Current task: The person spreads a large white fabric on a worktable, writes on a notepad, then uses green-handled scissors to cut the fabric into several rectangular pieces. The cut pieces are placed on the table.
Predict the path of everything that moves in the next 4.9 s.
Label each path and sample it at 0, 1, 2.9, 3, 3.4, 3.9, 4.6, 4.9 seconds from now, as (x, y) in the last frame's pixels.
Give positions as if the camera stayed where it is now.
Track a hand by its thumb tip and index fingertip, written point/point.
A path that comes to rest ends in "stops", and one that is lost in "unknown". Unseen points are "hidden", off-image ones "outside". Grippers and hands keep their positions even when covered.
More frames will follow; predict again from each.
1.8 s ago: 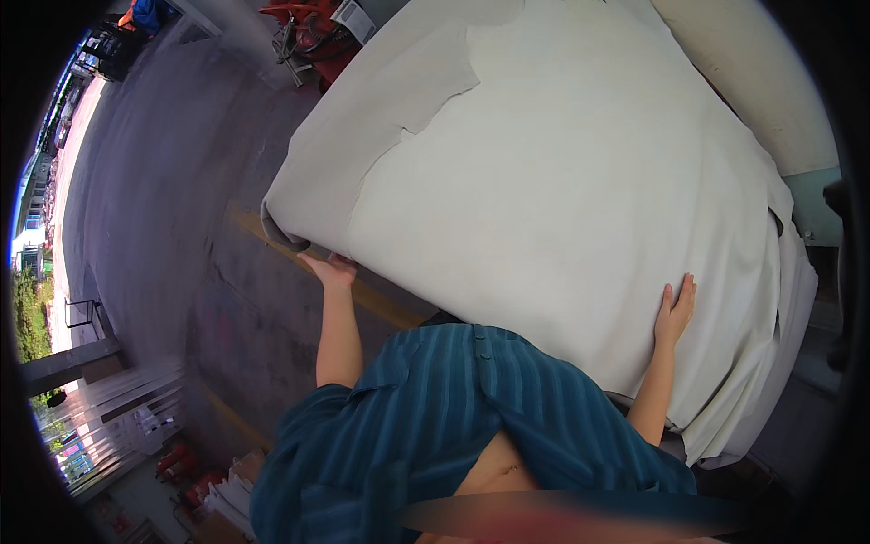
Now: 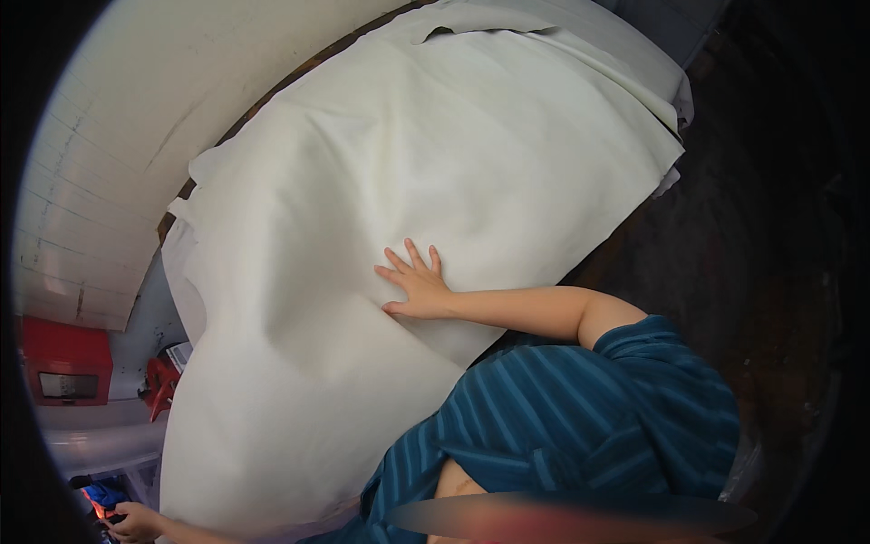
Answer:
large white leather hide: (394, 245) (598, 103) (640, 24) (630, 32) (606, 12) (595, 28) (602, 15) (588, 22)
right hand: (389, 299)/(387, 263) (699, 234)/(690, 232) (598, 10)/(597, 5) (592, 13)/(590, 6) outside outside outside outside

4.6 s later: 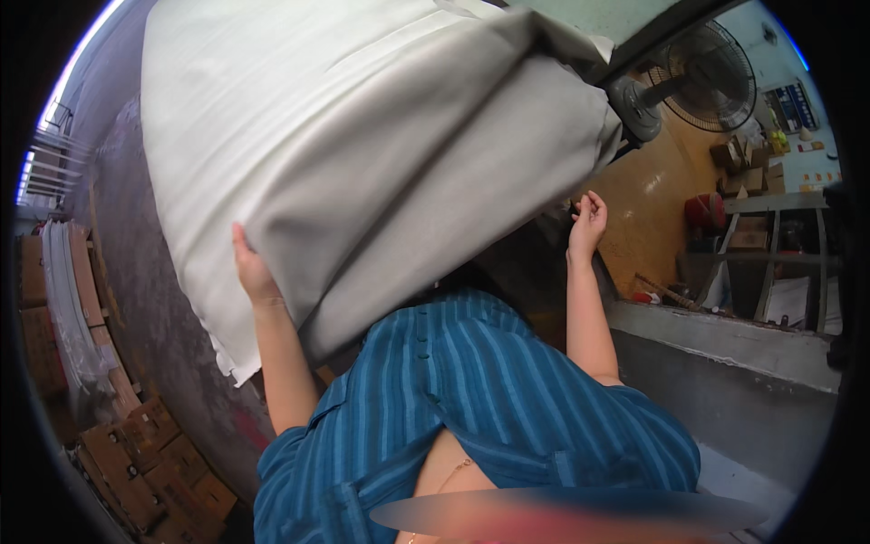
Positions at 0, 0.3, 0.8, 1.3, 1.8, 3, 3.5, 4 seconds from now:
large white leather hide: (299, 109) (266, 66) (402, 3) (327, 39) (342, 71) stops
pale gray suede hide: (469, 184) (469, 184) (480, 133) (492, 115) (512, 92) (534, 114) (524, 132) (523, 181)
left hand: (243, 224)/(278, 210) (205, 269)/(192, 275) (560, 198)/(531, 148) (181, 176)/(139, 206) (512, 176)/(469, 112) (570, 211)/(566, 199) (419, 272)/(412, 245) (487, 352)/(469, 359)
right hand: (587, 196)/(587, 192) (601, 186)/(599, 182) (591, 139)/(565, 136) (580, 109)/(590, 92) (635, 80)/(633, 92) (598, 68)/(566, 65) (623, 94)/(606, 87) (607, 157)/(588, 160)

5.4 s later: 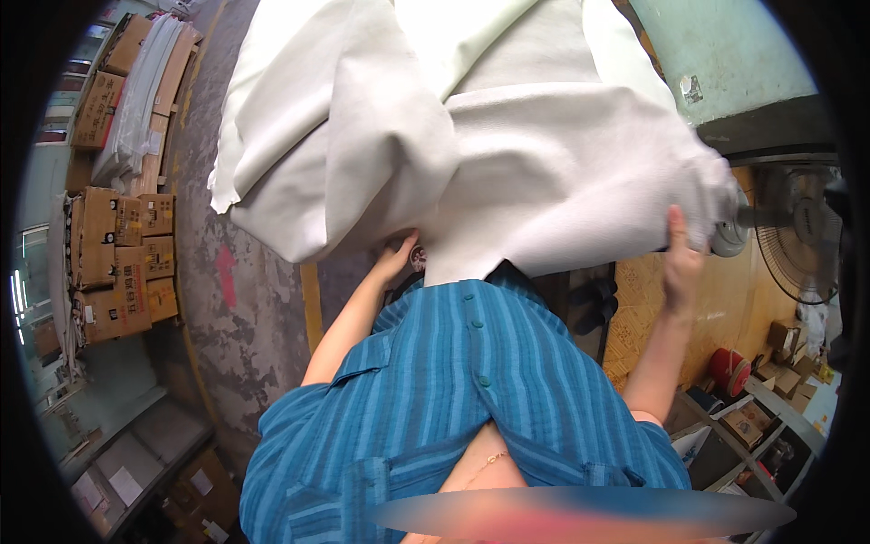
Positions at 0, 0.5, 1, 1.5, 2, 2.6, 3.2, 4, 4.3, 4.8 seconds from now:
pale gray suede hide: (551, 177) (517, 200) (543, 176) (481, 108) (491, 115) (396, 205) (324, 167) stops
off-white leather hide: (625, 61) (625, 61) (625, 61) (625, 61) (629, 144) (451, 62) (482, 45) stops
lined paper notepad: hidden hidden hidden hidden hidden (622, 101) (602, 117) (616, 130) stops
blue and white pen: hidden hidden hidden hidden hidden (614, 85) (604, 113) (613, 108) stops
left hand: (413, 228)/(408, 236) (408, 285)/(400, 280) (418, 266)/(411, 257) (565, 239)/(576, 214) (596, 207)/(605, 169) (339, 80)/(362, 67) (529, 90)/(533, 68) (580, 158)/(586, 125) unknown
right hand: (677, 217)/(687, 196) (631, 272)/(638, 272) (611, 270)/(611, 268) (560, 204)/(551, 132) (682, 223)/(680, 228) (650, 104)/(649, 96) (606, 105)/(600, 93) (586, 87)/(594, 104) stops

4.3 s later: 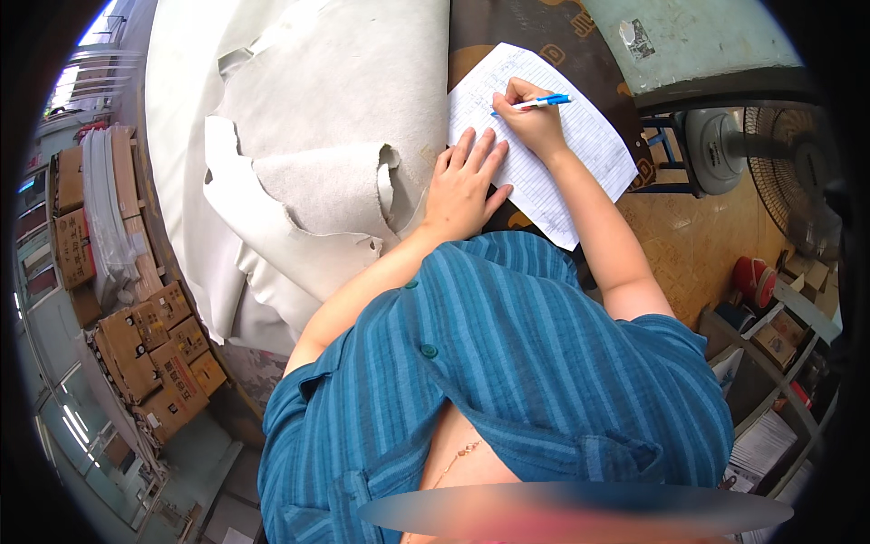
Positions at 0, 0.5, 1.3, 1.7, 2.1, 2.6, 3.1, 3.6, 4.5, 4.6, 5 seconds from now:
blue and white pen: (533, 103) (533, 102) (536, 101) (534, 101) (555, 87) (549, 88) (563, 78) (565, 79) (563, 79) (565, 79) (588, 83)
right hand: (493, 97)/(512, 111) (494, 96)/(512, 109) (499, 92)/(517, 109) (498, 93)/(516, 108) (509, 71)/(524, 90) (510, 81)/(528, 95) (525, 61)/(535, 82) (517, 70)/(535, 87) (516, 74)/(536, 86) (516, 74)/(537, 86) (522, 51)/(525, 62)

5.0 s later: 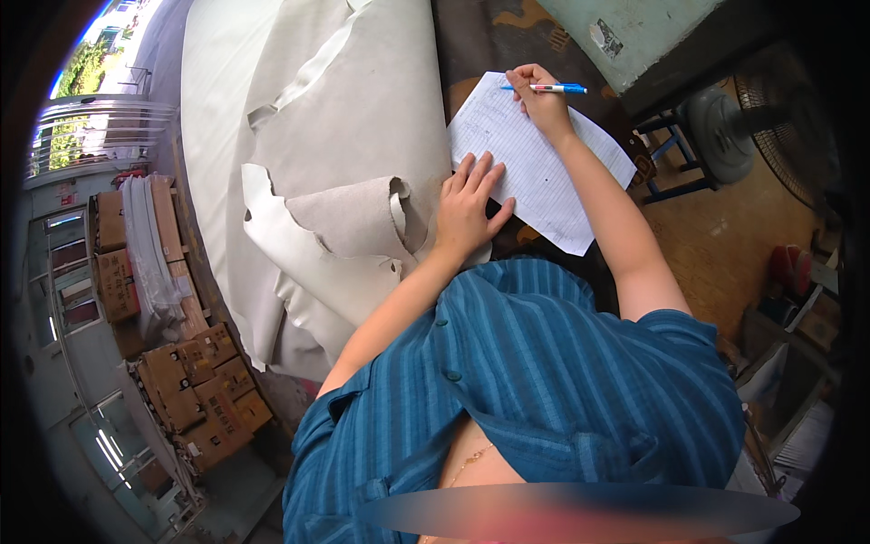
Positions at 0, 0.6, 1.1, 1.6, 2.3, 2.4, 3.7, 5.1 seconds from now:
large white leather hide: (217, 122) (217, 122) (217, 122) (217, 122) (217, 122) (217, 122) (291, 103) (345, 155)
pale gray suede hide: (306, 326) (306, 326) (306, 326) (391, 243) (502, 218) (469, 225) stops
off-white leather hide: (353, 160) (353, 160) (438, 146) (635, 161) stops
lined paper notepad: (537, 162) (530, 134) (538, 160) hidden hidden hidden hidden hidden
blue and white pen: (544, 88) (502, 135) (502, 135) hidden hidden hidden hidden hidden
left hand: (508, 199)/(499, 165) (257, 260)/(253, 265) (442, 276)/(452, 244) (311, 256)/(286, 249) (293, 225)/(276, 219) (295, 215)/(272, 212) (247, 219)/(236, 218) (385, 296)/(351, 270)
right hand: (506, 76)/(513, 87) (530, 93)/(523, 66) (628, 202)/(632, 184) (650, 303)/(658, 303) (484, 242)/(520, 203) (543, 222)/(585, 195) (666, 232)/(665, 218) (350, 182)/(364, 154)

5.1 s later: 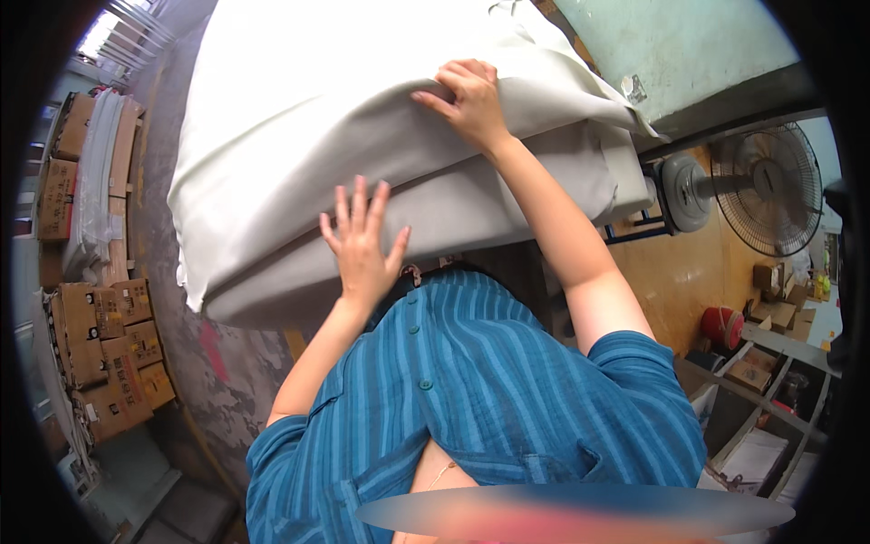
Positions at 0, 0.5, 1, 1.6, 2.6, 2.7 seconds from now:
large white leather hide: (374, 102) (385, 85) (406, 29) stops
small white leather piece: hidden hidden hidden hidden (542, 44) (491, 26)
left hand: (402, 230)/(382, 187) (336, 230)/(326, 196) (478, 193)/(499, 162) (555, 192)/(552, 151) (492, 241)/(502, 232) (468, 238)/(478, 231)
right hand: (417, 104)/(436, 88) (578, 149)/(585, 117) (600, 175)/(625, 162) (553, 231)/(546, 227) (639, 123)/(599, 88) (593, 82)/(550, 57)

